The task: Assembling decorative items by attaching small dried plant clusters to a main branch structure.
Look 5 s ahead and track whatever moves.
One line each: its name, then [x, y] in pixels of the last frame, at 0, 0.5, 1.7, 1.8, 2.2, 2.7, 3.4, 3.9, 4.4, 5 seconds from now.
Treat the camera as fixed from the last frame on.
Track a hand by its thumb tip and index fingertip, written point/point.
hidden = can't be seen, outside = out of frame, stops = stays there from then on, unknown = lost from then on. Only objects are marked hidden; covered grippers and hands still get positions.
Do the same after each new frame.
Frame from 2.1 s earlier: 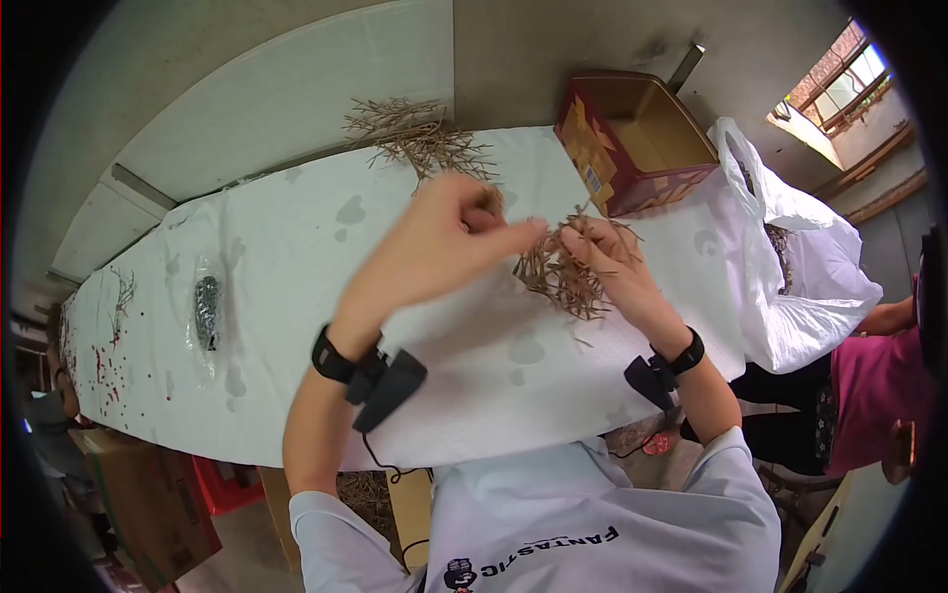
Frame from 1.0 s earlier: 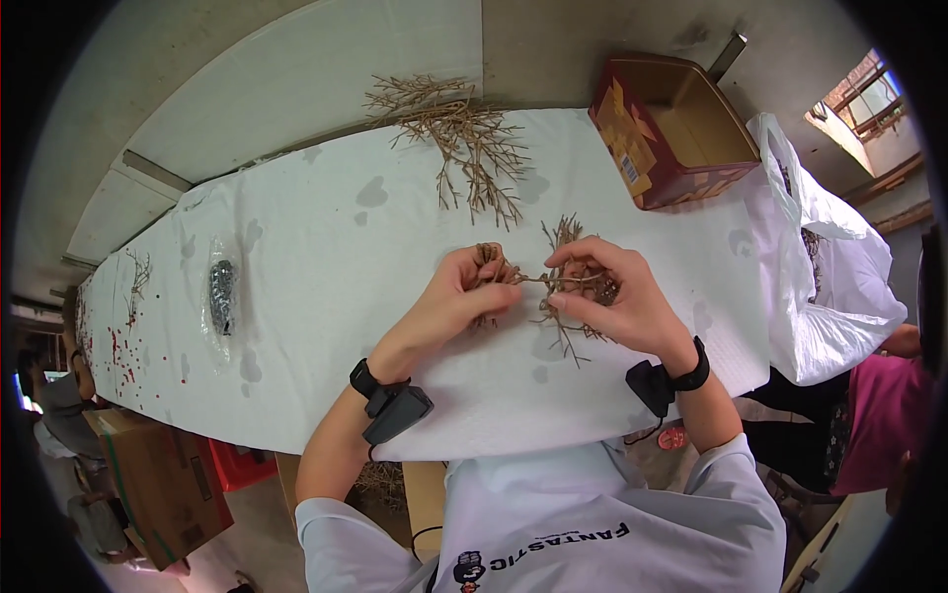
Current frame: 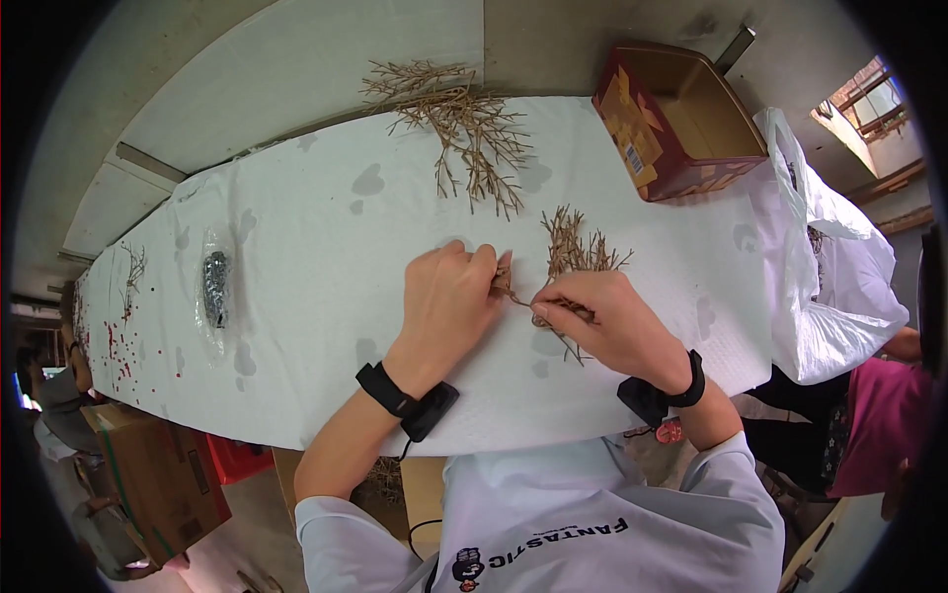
bunch of small brown sprigs: [501, 276] [322, 207] [436, 246] [442, 252] [460, 260] [466, 262] [454, 253] [450, 247] [452, 239] [418, 223]
brown branch with side twigs: [578, 274] [578, 300] [546, 298] [554, 302] [558, 292] [560, 296] [555, 305] [558, 294] [580, 286] [629, 306]
left hand: [495, 270]/[481, 280] [347, 177]/[339, 208] [499, 247]/[436, 254] [507, 257]/[445, 262] [520, 270]/[460, 267] [526, 271]/[469, 268] [514, 271]/[458, 256] [500, 250]/[445, 245] [484, 238]/[454, 248] [394, 234]/[398, 217]
right hand: [545, 313]/[545, 303] [574, 293]/[560, 284] [552, 314]/[548, 271] [542, 311]/[545, 268] [575, 275]/[568, 261] [613, 253]/[612, 226] [543, 274]/[541, 261] [533, 243]/[538, 229] [533, 222]/[537, 221] [593, 261]/[605, 263]

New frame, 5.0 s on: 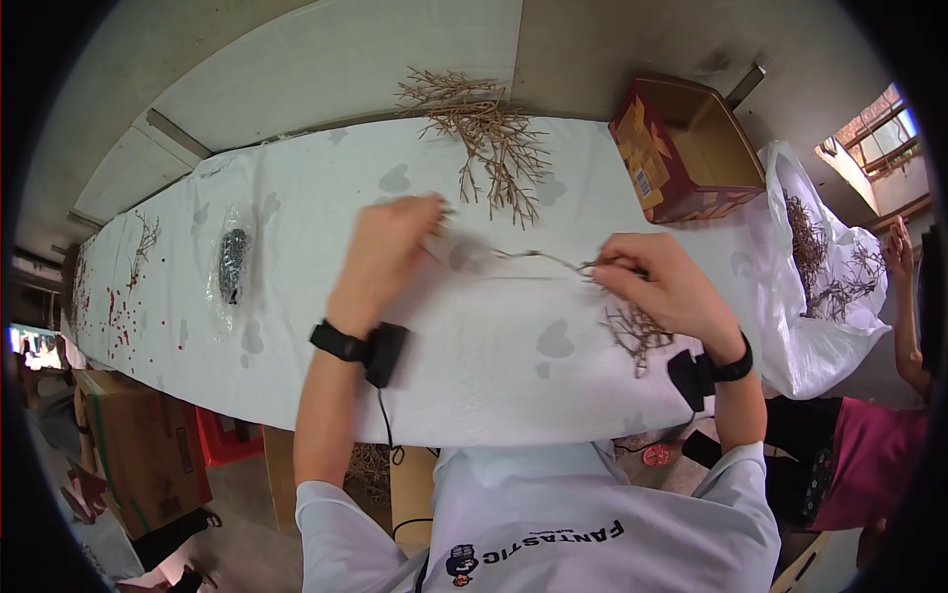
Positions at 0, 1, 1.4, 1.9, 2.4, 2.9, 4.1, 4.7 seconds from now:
bunch of small brown sprigs: [440, 222] [366, 196] [491, 261] [502, 268] [512, 282] [495, 286] [467, 250] [480, 278]
brown branch with side twigs: [631, 314] [628, 317] [574, 325] [571, 325] [595, 318] [600, 312] [552, 300] [578, 288]
left hand: [416, 231]/[422, 215] [415, 185]/[401, 204] [544, 282]/[494, 282] [552, 295]/[507, 289] [514, 286]/[505, 278] [476, 289]/[493, 279] [524, 275]/[489, 270] [534, 300]/[496, 294]
right hand: [601, 270]/[611, 274] [621, 253]/[618, 258] [551, 247]/[551, 251] [550, 238]/[546, 251] [583, 219]/[587, 236] [601, 246]/[614, 269] [573, 204]/[556, 224] [598, 200]/[586, 219]

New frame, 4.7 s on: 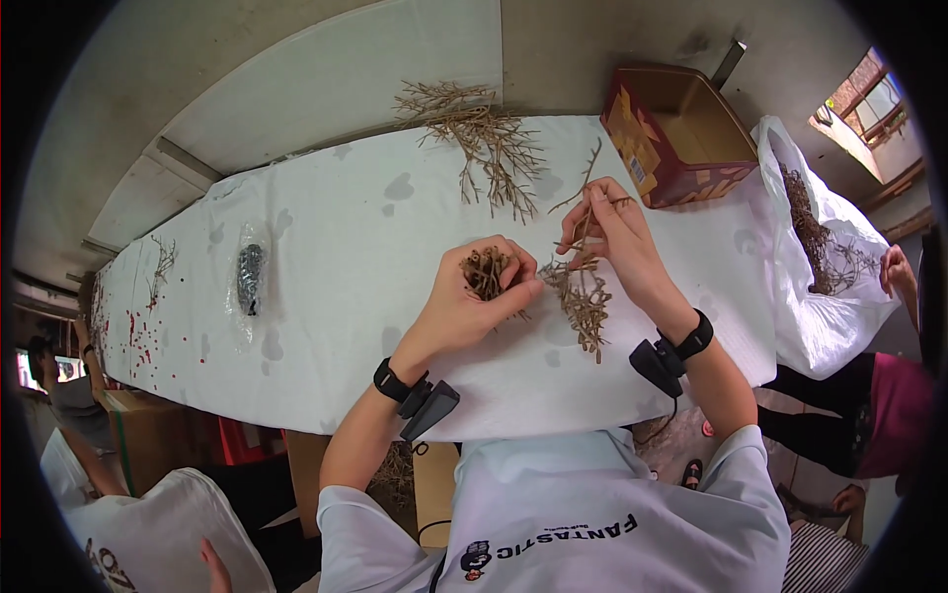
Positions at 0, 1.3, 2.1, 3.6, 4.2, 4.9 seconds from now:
bunch of small brown sprigs: [484, 271] [484, 274] [508, 298] [503, 270] [496, 264] [496, 271]
brown branch with side twigs: [581, 276] [575, 281] [583, 320] [587, 277] [588, 269] [602, 278]
left hand: [537, 289]/[501, 285] [542, 300]/[493, 283] [536, 316]/[519, 303] [543, 299]/[531, 277] [540, 270]/[515, 268] [538, 281]/[518, 270]
right hand: [591, 188]/[583, 208] [568, 299]/[573, 234] [561, 331]/[553, 292] [582, 232]/[580, 241] [574, 252]/[573, 253] [559, 301]/[558, 296]

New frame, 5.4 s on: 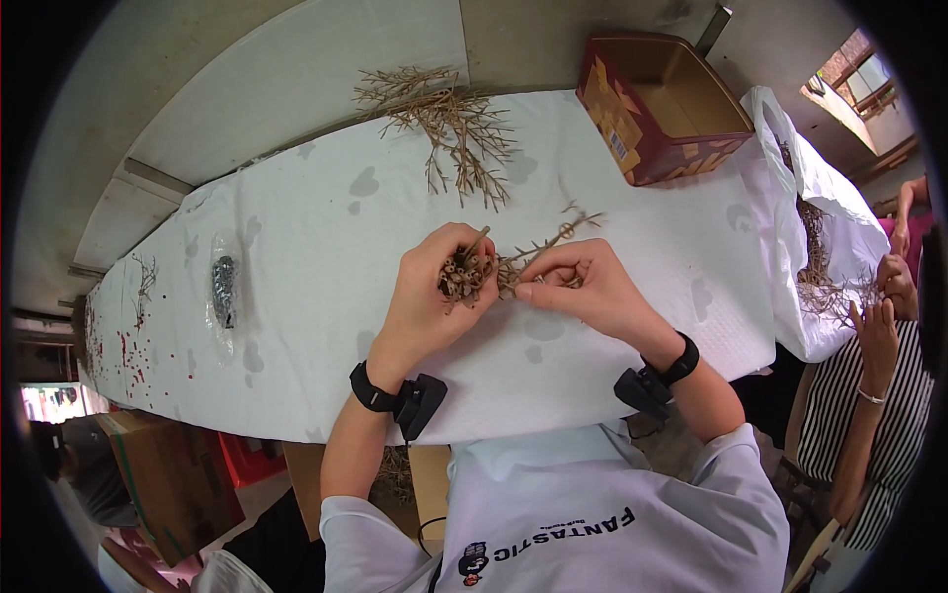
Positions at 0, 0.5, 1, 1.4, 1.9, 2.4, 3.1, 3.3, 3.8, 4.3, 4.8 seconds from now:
bunch of small brown sprigs: [465, 274] [471, 292] [466, 280] [473, 280] [475, 310] [363, 289] [433, 269] [457, 292] [445, 267] [448, 274] [448, 297]
brown branch with side twigs: [544, 252] [547, 290] [554, 278] [565, 269] [583, 272] [579, 237] [549, 245] [550, 256] [537, 257] [534, 266] [558, 278]
left hand: [494, 273]/[482, 260] [500, 288]/[488, 273] [487, 271]/[480, 266] [513, 294]/[503, 275] [476, 325]/[498, 284] [400, 291]/[403, 274] [490, 278]/[463, 282] [505, 296]/[469, 298] [506, 273]/[467, 279] [494, 286]/[464, 282] [463, 315]/[451, 307]
right hand: [530, 292]/[526, 287] [562, 290]/[556, 287] [536, 276]/[539, 301] [543, 274]/[586, 298] [554, 286]/[590, 298] [615, 208]/[620, 252] [553, 240]/[542, 262] [552, 240]/[538, 258] [524, 278]/[524, 284] [533, 290]/[536, 290] [561, 305]/[569, 302]

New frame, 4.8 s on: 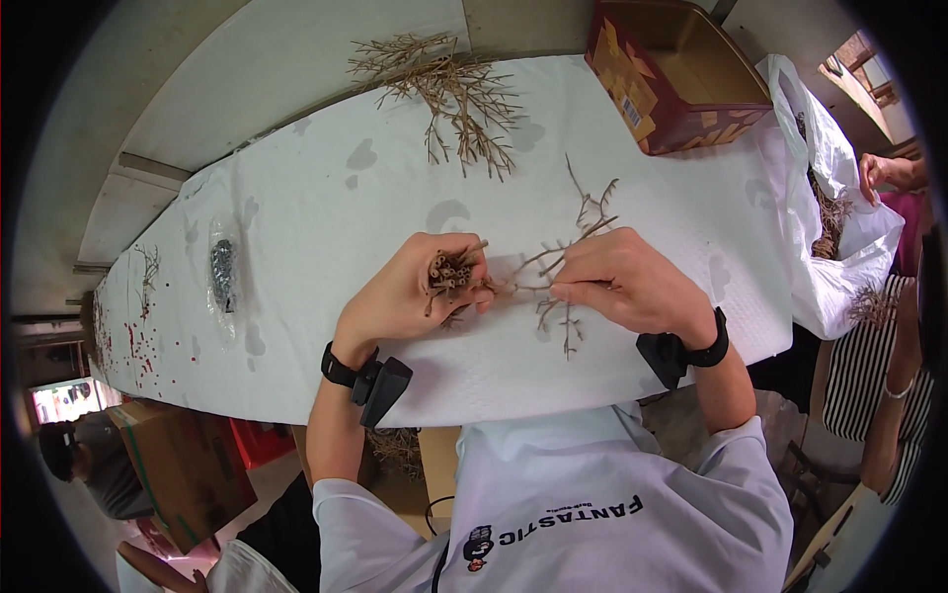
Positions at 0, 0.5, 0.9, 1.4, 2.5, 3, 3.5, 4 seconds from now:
bunch of small brown sprigs: [450, 273] [400, 236] [458, 253] [430, 247] [486, 269] [479, 286] [463, 279] [475, 292]
brown branch with side twigs: [567, 252] [575, 217] [556, 219] [552, 218] [562, 234] [591, 227] [560, 202] [567, 206]
left hand: [467, 292]/[453, 284] [451, 235]/[434, 218] [508, 271]/[493, 253] [502, 258]/[482, 247] [535, 277]/[521, 268] [518, 284]/[509, 284] [522, 264]/[481, 271] [520, 304]/[508, 304]
right hand: [571, 282]/[579, 278] [591, 217]/[578, 231] [546, 255]/[537, 254] [553, 236]/[551, 242] [546, 248]/[544, 261] [599, 208]/[595, 209] [564, 211]/[555, 227] [582, 205]/[579, 213]

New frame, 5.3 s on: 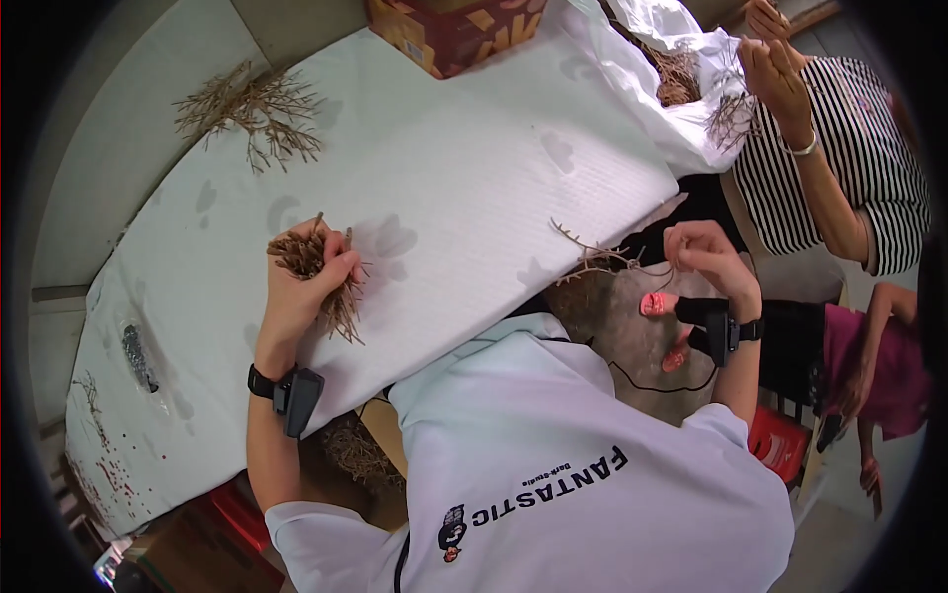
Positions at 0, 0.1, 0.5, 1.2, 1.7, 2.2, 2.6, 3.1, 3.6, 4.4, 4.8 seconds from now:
bunch of small brown sprigs: [311, 261] [311, 260] [283, 295] hidden hidden hidden hidden hidden hidden hidden hidden
forked brown twig branch: [277, 122] [277, 122] [277, 122] [277, 122] [277, 122] [252, 130] [297, 202] [337, 140] [291, 136] stops
bushy brown twig branch: [216, 102] [216, 102] [216, 102] [216, 102] [216, 102] [199, 117] [230, 195] [232, 197] [280, 193] [282, 221] [292, 200]
left hand: [353, 253]/[326, 266] [353, 253]/[327, 263] [322, 293]/[293, 309] [292, 477]/[296, 471] [258, 362]/[275, 368] [217, 200]/[212, 190] [238, 196]/[214, 184] [185, 212]/[196, 222] [228, 212]/[223, 224] [239, 233]/[249, 224] [235, 209]/[244, 209]
right hand: [678, 254]/[679, 261] [664, 282]/[664, 281] [632, 300]/[631, 299] [557, 322]/[555, 306] [343, 161]/[354, 148] [274, 124]/[277, 118] [322, 139]/[312, 144] [425, 100]/[424, 96] [425, 81]/[394, 62] [274, 224]/[264, 211] [295, 166]/[301, 154]

